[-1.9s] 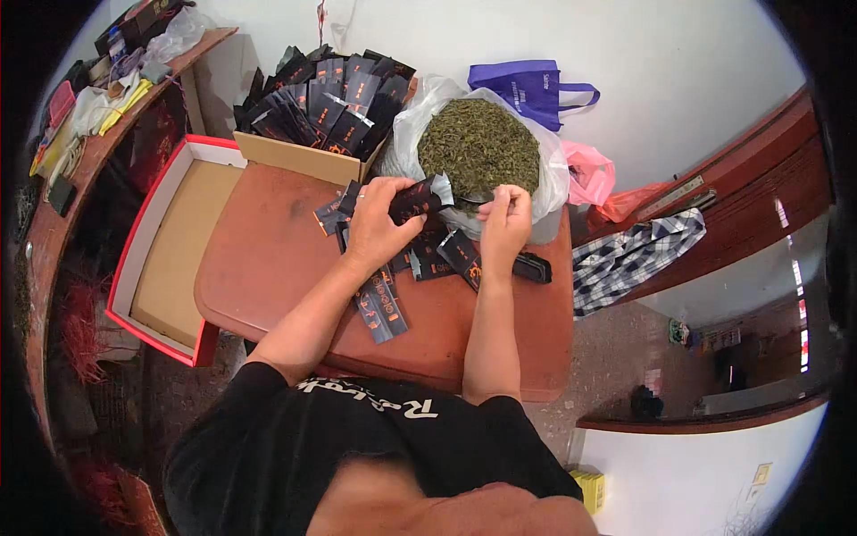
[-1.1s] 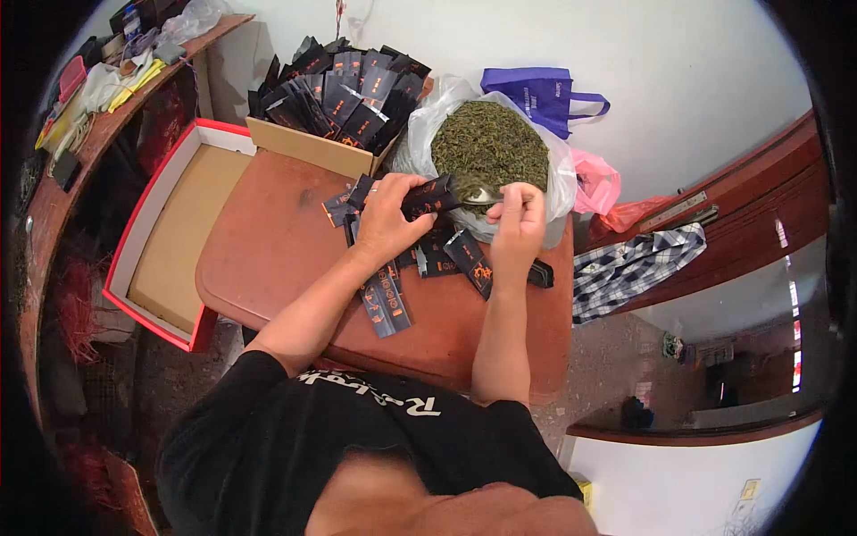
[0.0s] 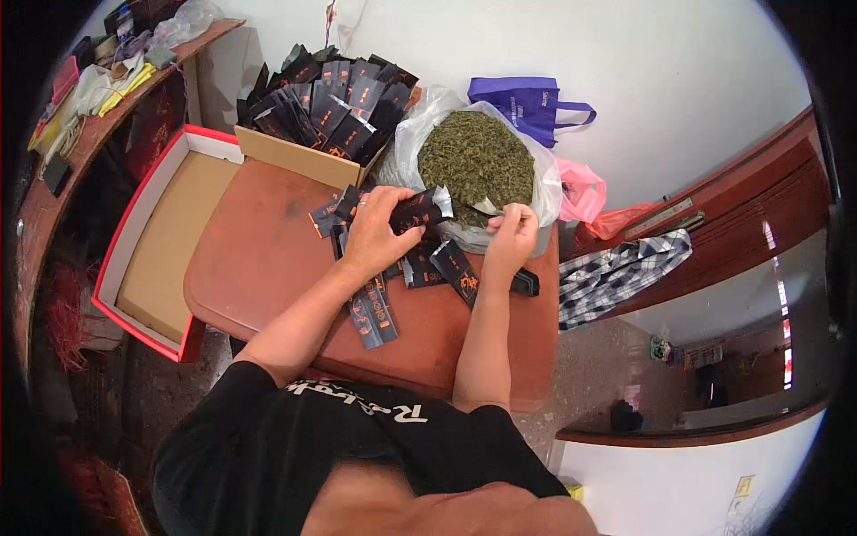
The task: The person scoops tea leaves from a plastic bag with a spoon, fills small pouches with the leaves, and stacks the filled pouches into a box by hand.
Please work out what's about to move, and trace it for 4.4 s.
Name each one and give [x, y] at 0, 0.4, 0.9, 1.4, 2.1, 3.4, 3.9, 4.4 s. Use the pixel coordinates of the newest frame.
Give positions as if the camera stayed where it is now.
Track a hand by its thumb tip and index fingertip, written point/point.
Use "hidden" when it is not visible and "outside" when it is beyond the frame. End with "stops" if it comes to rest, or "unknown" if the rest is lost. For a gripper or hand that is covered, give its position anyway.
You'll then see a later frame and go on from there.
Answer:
metal spoon: [487, 210] [485, 208] [456, 208] [537, 230] [526, 234] [488, 234] [484, 237] [477, 240]
black tea pouch: [420, 209] [420, 210] [417, 213] [198, 145] [241, 155] hidden hidden hidden
black tea pouch: [372, 311] [372, 311] [372, 311] [372, 311] [372, 311] [369, 308] [357, 313] [360, 274]
left hand: [416, 229]/[410, 196] [415, 229]/[408, 195] [414, 231]/[407, 196] [213, 156]/[194, 140] [246, 166]/[232, 154] [387, 335]/[391, 290] [352, 325]/[385, 301] [353, 298]/[362, 257]
right hand: [516, 206]/[509, 207] [519, 206]/[510, 207] [485, 220]/[489, 215] [573, 242]/[560, 240] [557, 240]/[548, 240] [531, 239]/[517, 238] [526, 238]/[514, 235] [520, 239]/[507, 238]

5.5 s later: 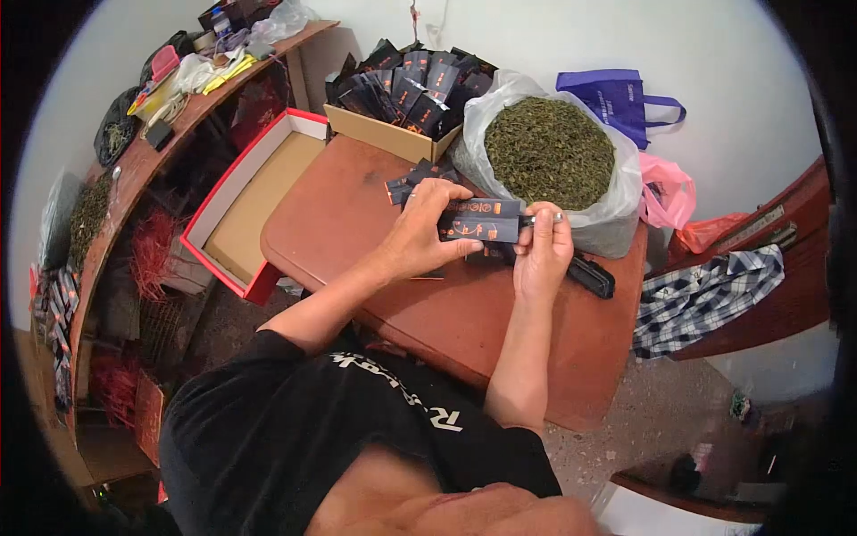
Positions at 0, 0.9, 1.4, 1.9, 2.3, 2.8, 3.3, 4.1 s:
metal spoon: [528, 220] [551, 225] [572, 221] [565, 223] [543, 214] [532, 224] [544, 230] [536, 258]
black tea pouch: [479, 221] [522, 206] [513, 217] [508, 219] [503, 228] [506, 247] [506, 256] [520, 289]
left hand: [469, 246]/[466, 195] [514, 213]/[516, 180] [494, 213]/[499, 176] [497, 219]/[498, 176] [496, 221]/[502, 187] [509, 247]/[519, 203] [504, 256]/[537, 201] [511, 293]/[539, 231]
right hand: [549, 210]/[538, 209] [599, 240]/[592, 230] [609, 248]/[605, 238] [586, 253]/[589, 246] [570, 235]/[569, 224] [558, 227]/[554, 221] [588, 228]/[578, 220] [553, 246]/[548, 250]

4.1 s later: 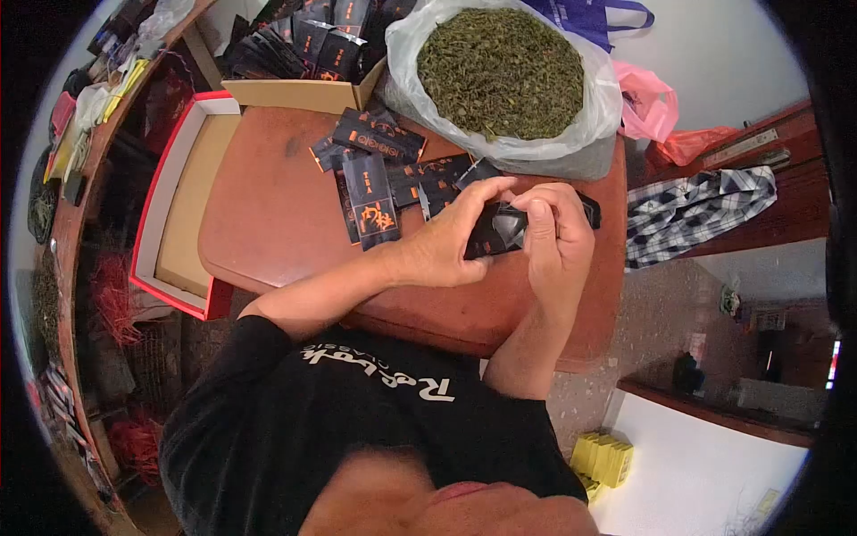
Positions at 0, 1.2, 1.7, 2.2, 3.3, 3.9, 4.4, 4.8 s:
metal spoon: [513, 217] [529, 246] [532, 229] [530, 244] [516, 188] [524, 158] [520, 130] [490, 119]
black tea pouch: [493, 230] [488, 238] [503, 248] [496, 253] [473, 192] [460, 170] [432, 126] [432, 125]
left hand: [486, 256]/[510, 177] [499, 264]/[513, 214] [493, 277]/[522, 205] [490, 277]/[524, 218] [471, 224]/[481, 168] [456, 196]/[456, 147] [427, 157]/[417, 113] [428, 154]/[419, 114]
right hand: [533, 201]/[525, 203] [513, 238]/[511, 233] [547, 212]/[544, 209] [575, 231]/[555, 224] [567, 200]/[552, 186] [579, 144]/[562, 128] [556, 110]/[552, 118] [514, 93]/[508, 100]

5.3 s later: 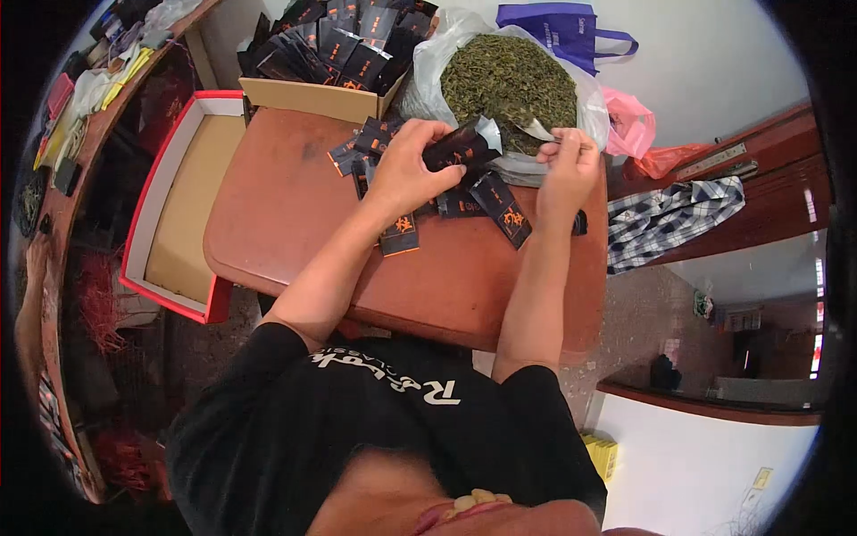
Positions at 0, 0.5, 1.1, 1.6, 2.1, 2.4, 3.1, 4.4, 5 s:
metal spoon: [538, 133] [538, 142] [553, 124] [538, 130] [527, 135] [539, 136] [513, 143] [532, 135] [494, 148]
right hand: [573, 132]/[565, 130] [579, 137]/[567, 137] [581, 130]/[575, 127] [540, 118]/[543, 118] [543, 126]/[538, 127] [567, 134]/[558, 132] [540, 133]/[534, 134] [567, 134]/[558, 132] [516, 142]/[517, 142]

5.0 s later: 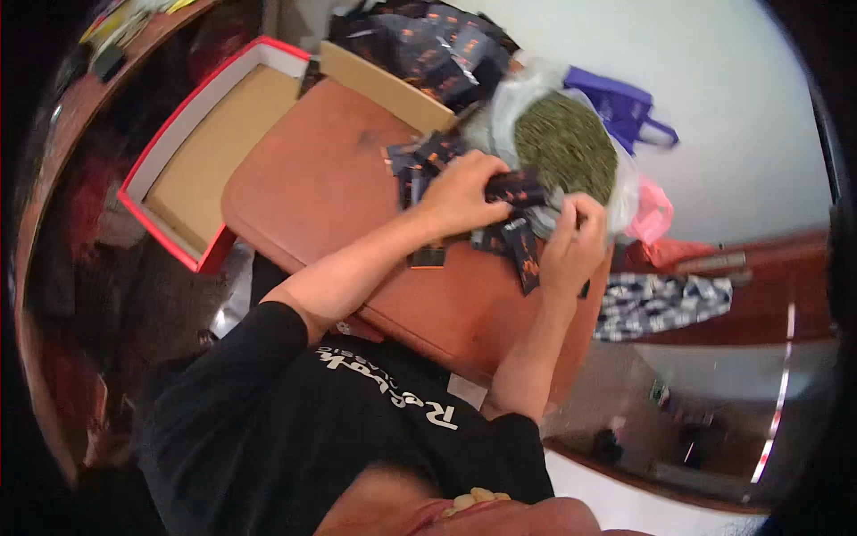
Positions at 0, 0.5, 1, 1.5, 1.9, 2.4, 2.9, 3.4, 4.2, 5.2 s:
metal spoon: [552, 204] [582, 204] [594, 235] [586, 226] [579, 220] [580, 220] [587, 226] [577, 227] [552, 231] [539, 240]
black tea pouch: [514, 188] [522, 189] [292, 36] [288, 66] [304, 71] [302, 74] hidden hidden [307, 73] [307, 73]
black tea pouch: [427, 241] [427, 241] [427, 241] [427, 241] [427, 241] [427, 241] [427, 241] [441, 213] [441, 183] [485, 224]
left hand: [505, 207]/[502, 174] [503, 209]/[502, 174] [304, 58]/[287, 33] [294, 81]/[282, 72] [307, 85]/[295, 66] [301, 92]/[282, 73] [314, 82]/[317, 74] [451, 244]/[460, 201] [432, 216]/[450, 176] [486, 241]/[512, 203]
right hand: [573, 205]/[572, 205] [609, 232]/[609, 219] [625, 258]/[616, 247] [614, 244]/[608, 238] [608, 240]/[603, 234] [607, 239]/[601, 233] [616, 247]/[608, 239] [614, 249]/[605, 238] [583, 243]/[578, 232] [567, 252]/[561, 242]

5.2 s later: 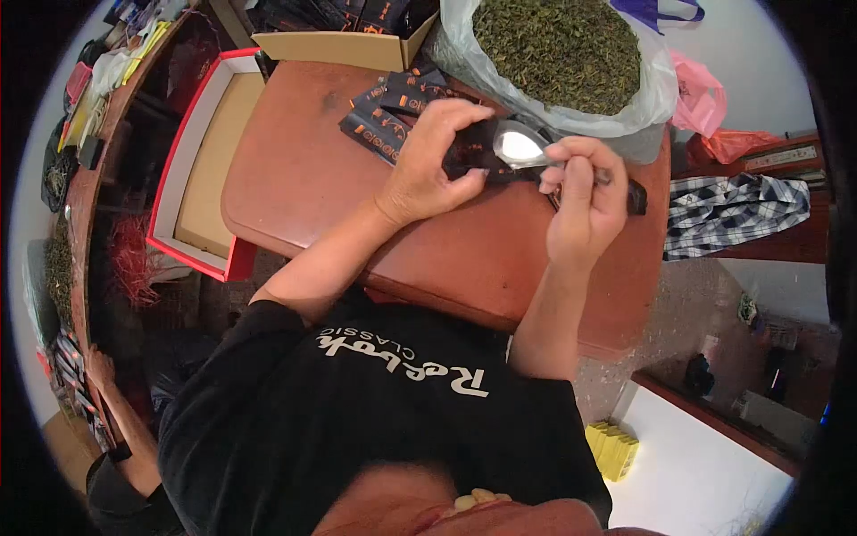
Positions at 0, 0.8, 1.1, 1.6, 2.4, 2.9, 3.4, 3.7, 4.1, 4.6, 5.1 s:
metal spoon: [533, 150] [510, 157] [514, 147] [531, 131] [557, 72] [553, 70] [578, 75] [560, 84] [561, 87] [562, 91] [568, 65]
black tea pouch: [479, 147] [477, 145] [474, 136] [469, 122] [478, 82] [474, 82] [482, 83] [484, 84] [488, 88] [475, 83] [478, 86]
left hand: [477, 169]/[487, 112] [468, 159]/[482, 111] [467, 156]/[471, 108] [466, 146]/[466, 99] [475, 108]/[461, 64] [470, 106]/[457, 64] [474, 107]/[461, 63] [476, 111]/[461, 67] [477, 115]/[466, 69] [466, 109]/[449, 65] [474, 112]/[457, 70]
right hand: [579, 158]/[567, 145] [556, 161]/[546, 149] [571, 154]/[562, 139] [601, 121]/[589, 113] [590, 52]/[585, 54] [590, 61]/[586, 55] [625, 74]/[618, 66] [610, 76]/[604, 66] [519, 62]/[515, 54] [597, 70]/[592, 71] [613, 45]/[610, 51]

